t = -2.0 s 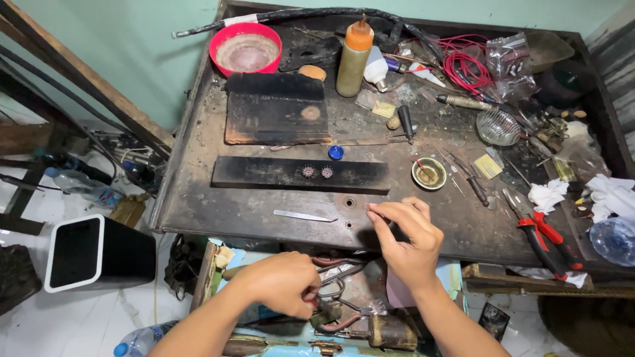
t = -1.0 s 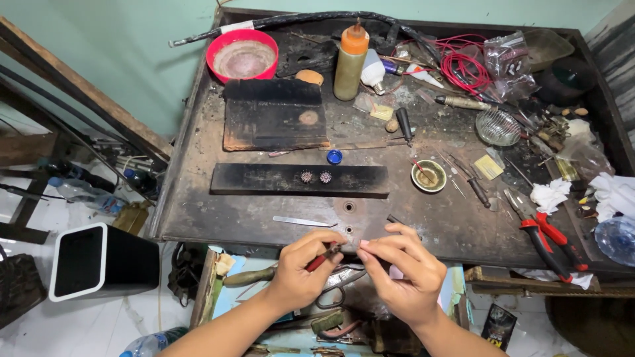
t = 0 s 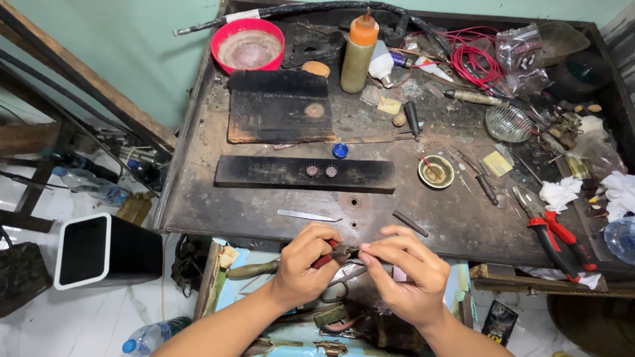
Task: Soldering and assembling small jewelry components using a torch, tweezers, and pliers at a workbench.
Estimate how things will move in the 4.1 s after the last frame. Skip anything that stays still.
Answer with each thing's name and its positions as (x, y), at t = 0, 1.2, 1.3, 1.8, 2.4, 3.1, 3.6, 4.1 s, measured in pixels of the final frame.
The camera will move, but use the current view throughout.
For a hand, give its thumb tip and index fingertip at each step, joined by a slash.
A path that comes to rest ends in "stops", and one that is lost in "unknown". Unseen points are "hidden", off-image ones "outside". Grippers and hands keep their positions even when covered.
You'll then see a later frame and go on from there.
small red-handled pliers: (332, 255) (314, 259) (312, 260) (325, 267) (337, 268) hidden hidden hidden
thin copper wire: hidden hidden (350, 256) (364, 274) (383, 278) (378, 283) stops
left hand: (341, 252)/(326, 260) (333, 260)/(307, 254) (332, 255)/(318, 250) (344, 257)/(330, 263) (348, 250)/(340, 258) (340, 263)/(337, 265) (341, 269)/(338, 269) (339, 266)/(345, 264)
right hand: (365, 253)/(366, 251) (365, 319)/(364, 243) (357, 315)/(361, 246) (350, 284)/(360, 264) (353, 282)/(355, 278) (347, 287)/(350, 283) (348, 290)/(350, 286) (351, 291)/(353, 286)

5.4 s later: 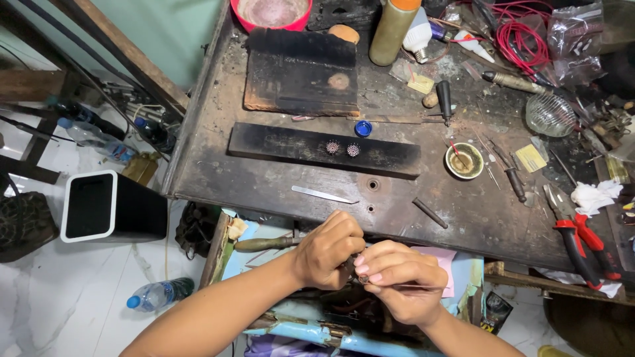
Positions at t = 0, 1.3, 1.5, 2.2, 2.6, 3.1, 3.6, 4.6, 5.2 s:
small red-handled pliers: hidden (351, 267) (348, 256) (362, 259) (365, 259) (358, 262) (356, 254) hidden (349, 302)
thin copper wire: (401, 286) (401, 281) (401, 282) (413, 268) (405, 272) (407, 288) (407, 286) (405, 285) (438, 227)
left hand: (360, 260)/(360, 251) (360, 261)/(360, 252) (356, 252)/(360, 245) (374, 268)/(387, 247) (372, 264)/(384, 257) (368, 263)/(368, 255) (368, 264)/(372, 253) (368, 268)/(348, 264) (363, 276)/(346, 273)
right hand: (365, 284)/(372, 280) (364, 284)/(371, 279) (368, 281)/(375, 277) (389, 261)/(400, 258) (384, 269)/(392, 266) (369, 288)/(379, 284) (368, 287)/(378, 285) (365, 288)/(374, 284) (410, 216)/(414, 215)

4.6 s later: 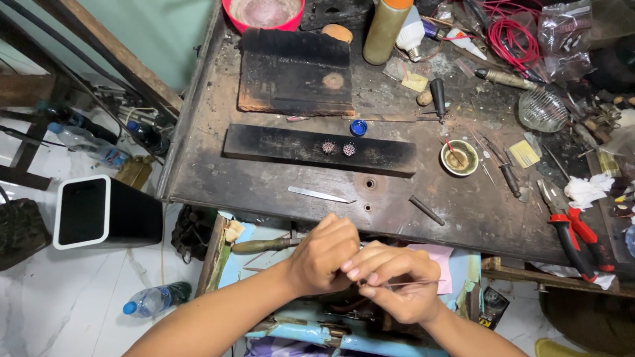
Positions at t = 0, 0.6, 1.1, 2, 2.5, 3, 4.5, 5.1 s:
thin copper wire: (403, 284) (434, 224) (435, 213) (438, 219) (442, 222) (475, 213) (459, 217) (453, 225)
metal shears with loop handles: hidden hidden (351, 260) (354, 256) (358, 254) (368, 275) (379, 238) (382, 234)
left hand: (366, 268)/(345, 264) (360, 276)/(343, 273) (314, 253)/(326, 252) (320, 265)/(339, 253) (333, 266)/(334, 257) (341, 278)/(357, 270) (373, 264)/(383, 236) (371, 264)/(383, 233)
right hand: (363, 288)/(372, 283) (406, 214)/(410, 213) (408, 202)/(411, 203) (407, 210)/(413, 210) (418, 214)/(425, 217) (445, 204)/(452, 203) (432, 206)/(439, 206) (423, 214)/(430, 214)

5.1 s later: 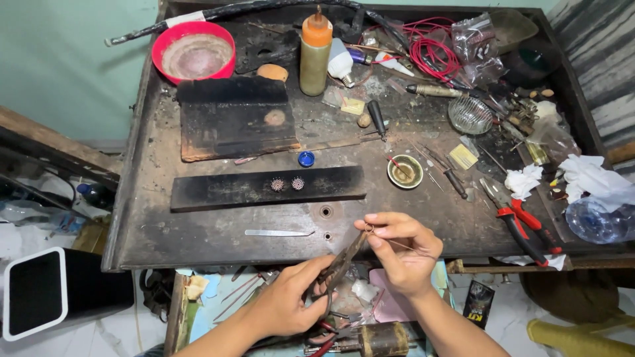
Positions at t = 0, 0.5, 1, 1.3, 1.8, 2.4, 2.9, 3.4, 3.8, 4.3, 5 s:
thin copper wire: (399, 244) (398, 260) (398, 269) (399, 269) (400, 269) (404, 269) (406, 267) (408, 258) hidden hidden hidden
metal shears with loop handles: (340, 263) (337, 274) (337, 278) (337, 278) (338, 278) (343, 279) (344, 282) (347, 306) (297, 261) (305, 252) (313, 259)
left hand: (334, 296)/(342, 261) (323, 292)/(341, 262) (322, 292)/(343, 260) (322, 291)/(344, 257) (321, 293)/(345, 256) (326, 296)/(347, 263) (328, 299)/(348, 267) (318, 315)/(345, 274) (309, 273)/(308, 240) (312, 270)/(310, 241) (318, 278)/(320, 255)
right hand: (371, 238)/(376, 238) (368, 255)/(374, 255) (369, 265)/(374, 267) (369, 266)/(374, 268) (371, 265)/(377, 268) (374, 263)/(381, 265) (377, 261)/(383, 261) (380, 252)/(385, 248) (344, 240)/(341, 239) (362, 221)/(360, 219) (364, 305)/(361, 305)

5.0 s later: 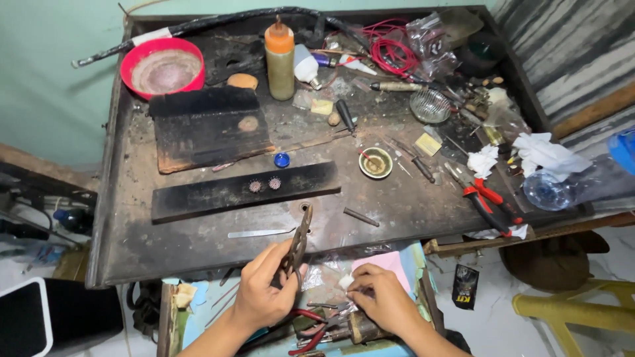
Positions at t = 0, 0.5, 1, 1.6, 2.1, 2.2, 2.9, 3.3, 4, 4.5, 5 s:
metal shears with loop handles: (296, 250) (300, 248) (293, 249) (283, 232) (278, 230) stops
short dark metal rod: (361, 216) (361, 216) (361, 216) (361, 216) (361, 216) (361, 216) (344, 219) (302, 235) (308, 240) (306, 245) (306, 246)
left hand: (301, 267)/(300, 245) (302, 266)/(303, 245) (284, 257)/(286, 238) (269, 245)/(268, 225) (300, 264)/(302, 262) (301, 265)/(300, 265) (296, 262)/(299, 274) (291, 260)/(299, 262) (294, 256)/(299, 243) (296, 256)/(299, 251) (297, 256)/(300, 250)
right hand: (351, 291)/(348, 292) (372, 270)/(369, 267) (364, 221)/(360, 216) (356, 220)/(354, 218) (315, 261)/(311, 258) (315, 260)/(311, 252) (349, 223)/(342, 212) (306, 240)/(296, 231) (314, 251)/(312, 240) (312, 255)/(317, 252) (312, 252)/(324, 259)

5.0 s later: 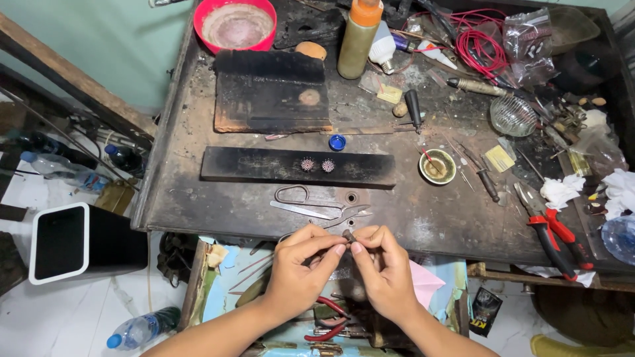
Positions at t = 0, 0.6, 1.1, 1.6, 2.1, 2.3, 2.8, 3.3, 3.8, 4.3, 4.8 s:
short dark metal rod: (350, 238) (350, 240) (352, 243) (356, 253) (356, 267) (355, 272) (351, 266) (344, 247) stops
left hand: (342, 247)/(346, 242) (343, 251)/(346, 246) (347, 256)/(351, 250) (352, 262)/(353, 257) (350, 268)/(351, 265) (348, 271)/(350, 266) (348, 267)/(350, 260) (342, 252)/(341, 246) (340, 252)/(342, 243) (342, 251)/(340, 248) (342, 249)/(333, 250)
right hand: (357, 246)/(367, 256) (355, 246)/(372, 260) (358, 249)/(377, 266) (363, 255)/(384, 271) (365, 266)/(388, 278) (364, 272)/(387, 281) (359, 267)/(375, 277) (351, 255)/(353, 249) (354, 251)/(349, 241) (355, 254)/(347, 244) (353, 255)/(342, 249)

